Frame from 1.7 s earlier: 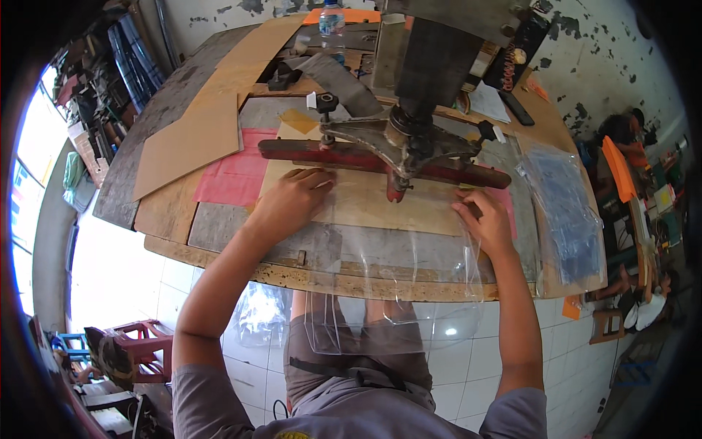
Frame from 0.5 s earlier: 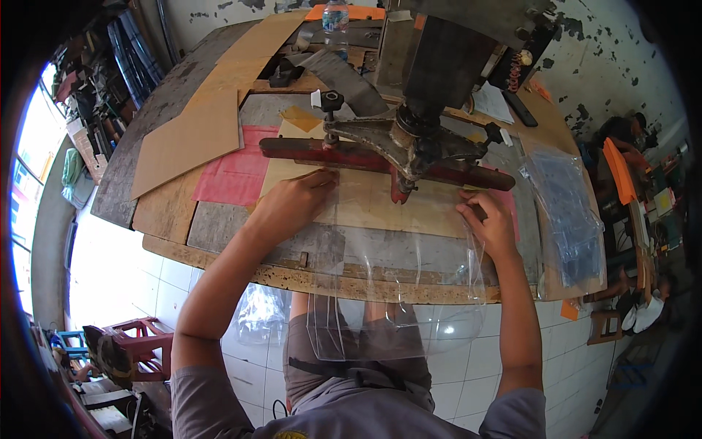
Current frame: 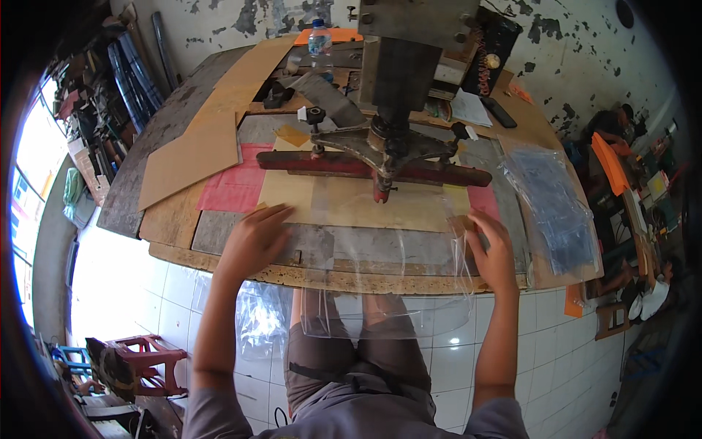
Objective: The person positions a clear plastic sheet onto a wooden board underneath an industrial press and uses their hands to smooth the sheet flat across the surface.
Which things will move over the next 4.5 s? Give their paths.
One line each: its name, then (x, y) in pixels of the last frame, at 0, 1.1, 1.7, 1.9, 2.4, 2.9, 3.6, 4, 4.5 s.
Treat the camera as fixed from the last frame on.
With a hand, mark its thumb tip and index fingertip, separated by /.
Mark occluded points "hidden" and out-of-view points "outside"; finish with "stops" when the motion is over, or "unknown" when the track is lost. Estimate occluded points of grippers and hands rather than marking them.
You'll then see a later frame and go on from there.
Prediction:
left hand: (283, 232)/(290, 209) (264, 284)/(248, 261) stops
right hand: (471, 232)/(474, 216) (482, 296)/(494, 273) stops

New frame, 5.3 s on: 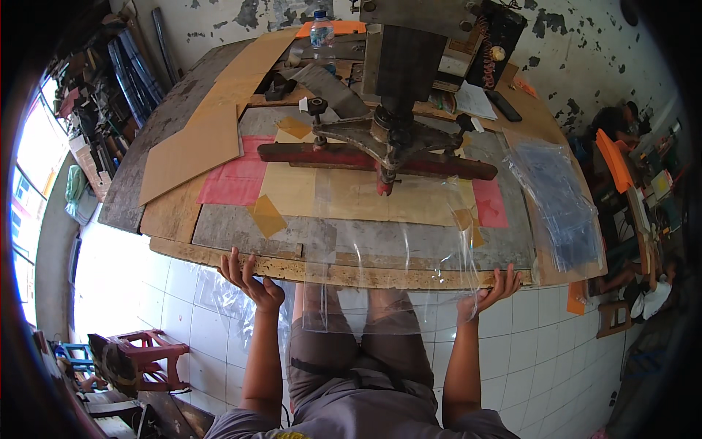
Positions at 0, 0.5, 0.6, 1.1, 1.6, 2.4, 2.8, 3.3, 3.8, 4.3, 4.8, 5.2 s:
clear plastic sheet: (386, 251) (386, 251) (386, 251) (388, 253) (385, 267) (382, 269) stops
left hand: (265, 278)/(251, 257) (265, 278)/(250, 256) (249, 277)/(235, 255) (336, 201)/(342, 182) (333, 202)/(334, 187) (333, 207)/(337, 186) (334, 211)/(345, 186) (325, 202)/(342, 185) (325, 200)/(340, 185) (323, 200)/(341, 183) (327, 202)/(342, 185) (325, 209)/(334, 193)
right hand: (487, 291)/(497, 269) (488, 292)/(500, 269) (504, 291)/(514, 267) (442, 197)/(438, 178) (441, 205)/(437, 187) (443, 205)/(435, 189) (446, 200)/(437, 190) (449, 199)/(441, 187) (450, 199)/(442, 189) (451, 202)/(444, 192) (455, 202)/(450, 195) (453, 213)/(447, 202)

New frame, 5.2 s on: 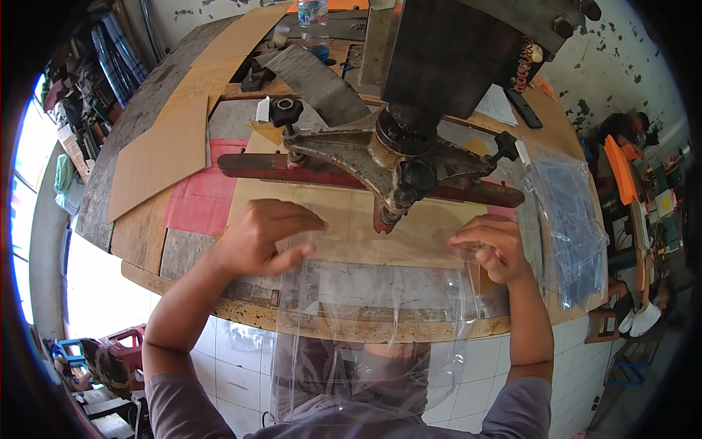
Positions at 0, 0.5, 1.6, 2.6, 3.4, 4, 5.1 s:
clear plastic sheet: (375, 313) (375, 309) (362, 322) (385, 301) stops
left hand: (306, 246)/(318, 227) (311, 246)/(322, 212) (291, 254)/(300, 214) (278, 237)/(281, 212) (270, 237)/(270, 219) (272, 231)/(271, 226) (265, 235)/(280, 235)
right hand: (464, 257)/(459, 240) (449, 273)/(441, 233) (470, 289)/(460, 273) (511, 229)/(503, 232) (502, 231)/(502, 237) (502, 235)/(504, 242) (501, 241)/(506, 245)

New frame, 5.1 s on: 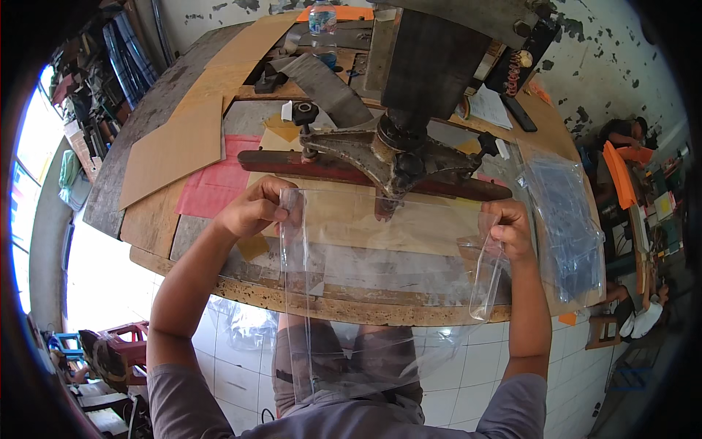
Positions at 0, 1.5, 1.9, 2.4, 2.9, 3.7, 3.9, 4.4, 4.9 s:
clear plastic sheet: (383, 285) (382, 285) (382, 287) (376, 295) (367, 303) (367, 306) (363, 304) (359, 317) (369, 319)
left hand: (277, 218)/(290, 220) (278, 219)/(286, 223) (283, 218)/(281, 221) (287, 219)/(286, 221) (294, 211)/(291, 216) (289, 199)/(287, 203) (286, 198)/(285, 202) (278, 212)/(272, 217) (293, 236)/(286, 234)
right hand: (493, 229)/(499, 234) (492, 231)/(501, 231) (487, 232)/(501, 231) (478, 233)/(491, 239) (447, 233)/(452, 236) (448, 231)/(447, 232) (447, 233)/(446, 234) (440, 243)/(439, 244) (439, 247)/(440, 246)

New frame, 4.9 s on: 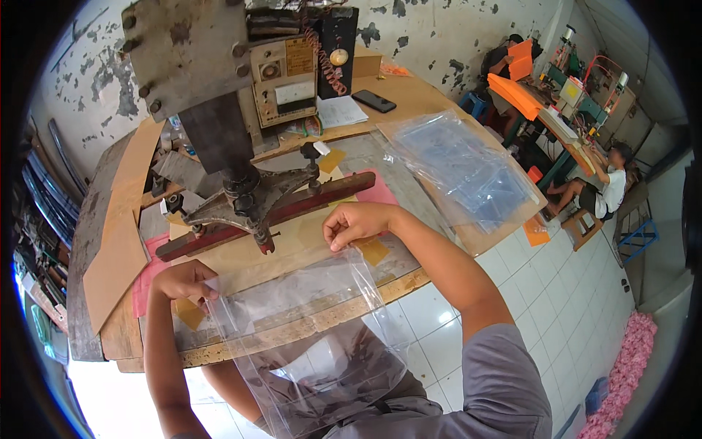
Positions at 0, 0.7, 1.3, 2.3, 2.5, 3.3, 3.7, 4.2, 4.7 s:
clear plastic sheet: (309, 337) (296, 324) (295, 323) (299, 323) (299, 322) (296, 323) (293, 323) (285, 324) (273, 321)
left hand: (219, 297)/(215, 299) (211, 293)/(212, 289) (217, 295)/(219, 287) (215, 305)/(228, 287) (216, 303)/(224, 287) (213, 301)/(219, 285) (215, 295)/(217, 284) (214, 292)/(214, 282) (199, 274)/(204, 266)
right hand: (334, 251)/(336, 249) (341, 237)/(344, 234) (341, 230)/(345, 228) (343, 223)/(351, 222) (342, 223)/(351, 221) (343, 224)/(348, 224) (341, 224)/(347, 224) (349, 222)/(350, 227) (357, 260)/(343, 258)

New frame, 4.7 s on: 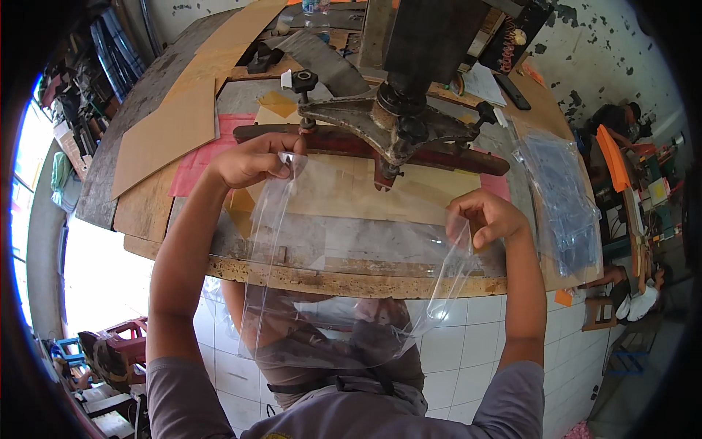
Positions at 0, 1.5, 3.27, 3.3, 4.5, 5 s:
clear plastic sheet: (353, 267) (369, 277) (350, 293) stops
left hand: (284, 177)/(292, 169) (300, 187)/(297, 189) (343, 224)/(344, 219) (346, 225)/(346, 219) (341, 226)/(363, 222) (337, 227)/(360, 221)
right hand: (475, 245)/(453, 233) (473, 205)/(473, 205) (441, 226)/(443, 224) (440, 226)/(443, 224) (436, 229)/(435, 223) (435, 229)/(433, 224)

